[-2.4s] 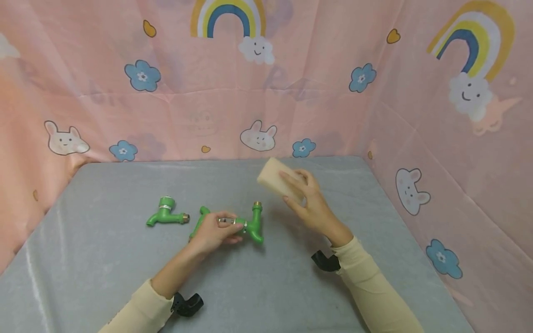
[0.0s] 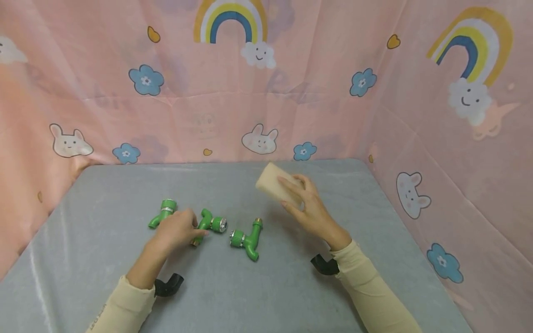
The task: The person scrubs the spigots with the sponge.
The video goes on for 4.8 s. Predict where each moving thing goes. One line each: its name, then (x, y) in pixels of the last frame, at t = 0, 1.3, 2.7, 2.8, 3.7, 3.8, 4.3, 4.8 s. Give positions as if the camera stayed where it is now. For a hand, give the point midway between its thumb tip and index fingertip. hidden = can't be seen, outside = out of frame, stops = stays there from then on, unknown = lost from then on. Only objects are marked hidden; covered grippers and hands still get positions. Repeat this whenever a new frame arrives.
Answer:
beige sponge: (279, 186) (263, 192) (275, 192) (275, 188) (260, 198) (259, 203) (273, 190) (277, 191)
green plastic spigot: (207, 224) (219, 192) (226, 189) (224, 189) (231, 206) (229, 213) (246, 212) (246, 209)
left hand: (211, 233) (226, 209) (227, 202) (227, 201) (240, 210) (241, 213) stops
right hand: (288, 190) (274, 199) (283, 199) (283, 197) (275, 205) (272, 208) (283, 199) (287, 198)

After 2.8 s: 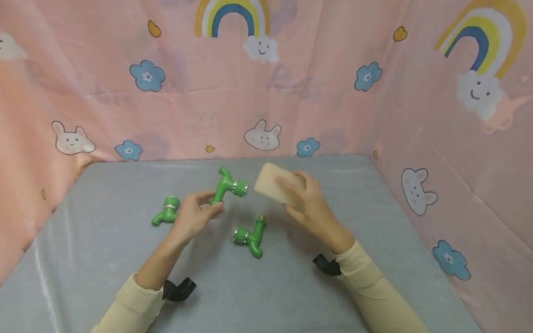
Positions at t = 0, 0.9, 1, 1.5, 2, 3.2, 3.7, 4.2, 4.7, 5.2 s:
beige sponge: (278, 185) (264, 196) (262, 200) (277, 188) (280, 188) (282, 189) (276, 200) (274, 193) (280, 191) (269, 197)
green plastic spigot: (227, 186) (235, 203) (232, 210) (249, 210) (249, 206) (242, 208) (241, 211) (243, 210) (245, 208) (242, 213)
left hand: (230, 198) (243, 208) (244, 210) (245, 213) (246, 211) (243, 208) (242, 209) (242, 207) stops
right hand: (286, 194) (278, 202) (276, 205) (286, 196) (291, 195) (291, 197) (286, 203) (287, 199) (292, 196) (282, 203)

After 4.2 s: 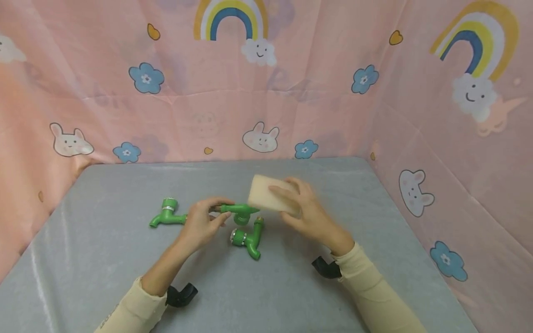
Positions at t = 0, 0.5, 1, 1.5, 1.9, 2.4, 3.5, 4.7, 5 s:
beige sponge: (272, 194) (279, 192) (267, 198) (284, 189) (273, 196) (277, 195) (281, 189) (261, 200) (268, 195)
green plastic spigot: (241, 211) (243, 209) (241, 214) (238, 209) (235, 209) (238, 206) (235, 199) (239, 220) (241, 211)
left hand: (240, 209) (237, 207) (237, 207) (235, 207) (241, 211) (246, 223) (247, 216) (250, 224) (247, 225)
right hand: (285, 200) (290, 197) (280, 204) (293, 195) (285, 201) (288, 201) (290, 195) (273, 205) (280, 201)

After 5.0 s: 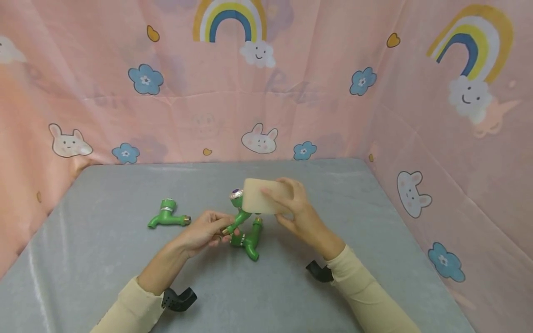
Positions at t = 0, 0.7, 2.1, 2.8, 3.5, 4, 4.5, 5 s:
beige sponge: (266, 196) (259, 201) (275, 201) (269, 206) (256, 208) (268, 201) (258, 203) (262, 202)
green plastic spigot: (240, 212) (236, 223) (237, 204) (230, 211) (222, 210) (232, 202) (234, 214) (233, 212)
left hand: (246, 225) (245, 222) (232, 201) (232, 199) (227, 195) (237, 205) (243, 210) (234, 202)
right hand: (278, 202) (273, 205) (285, 205) (279, 210) (269, 213) (279, 206) (270, 208) (275, 208)

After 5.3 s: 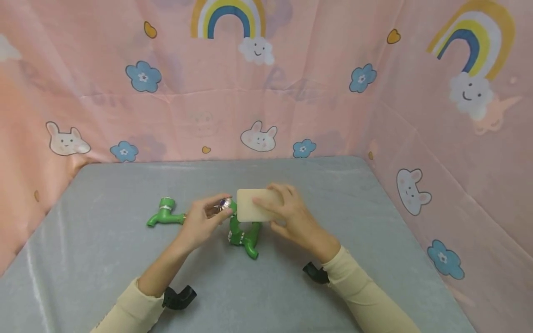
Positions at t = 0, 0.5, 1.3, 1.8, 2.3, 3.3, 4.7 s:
beige sponge: (259, 205) (270, 201) (270, 204) (264, 201) (275, 195) (274, 188) (258, 196)
left hand: (240, 203) (240, 205) (240, 206) (236, 201) (231, 197) (234, 198) (236, 202)
right hand: (271, 210) (279, 207) (280, 207) (278, 204) (287, 198) (284, 194) (272, 202)

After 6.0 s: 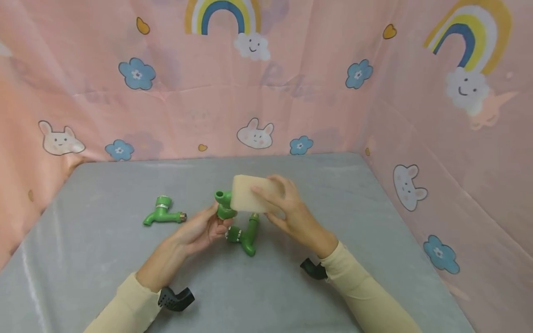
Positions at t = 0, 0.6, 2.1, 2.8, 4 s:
beige sponge: (256, 194) (278, 179) (266, 194) (260, 198) (269, 193)
green plastic spigot: (225, 203) (225, 196) (231, 211) (223, 207) (207, 221)
left hand: (235, 203) (232, 202) (232, 202) (229, 201) (214, 201)
right hand: (269, 200) (287, 186) (278, 198) (272, 202) (280, 198)

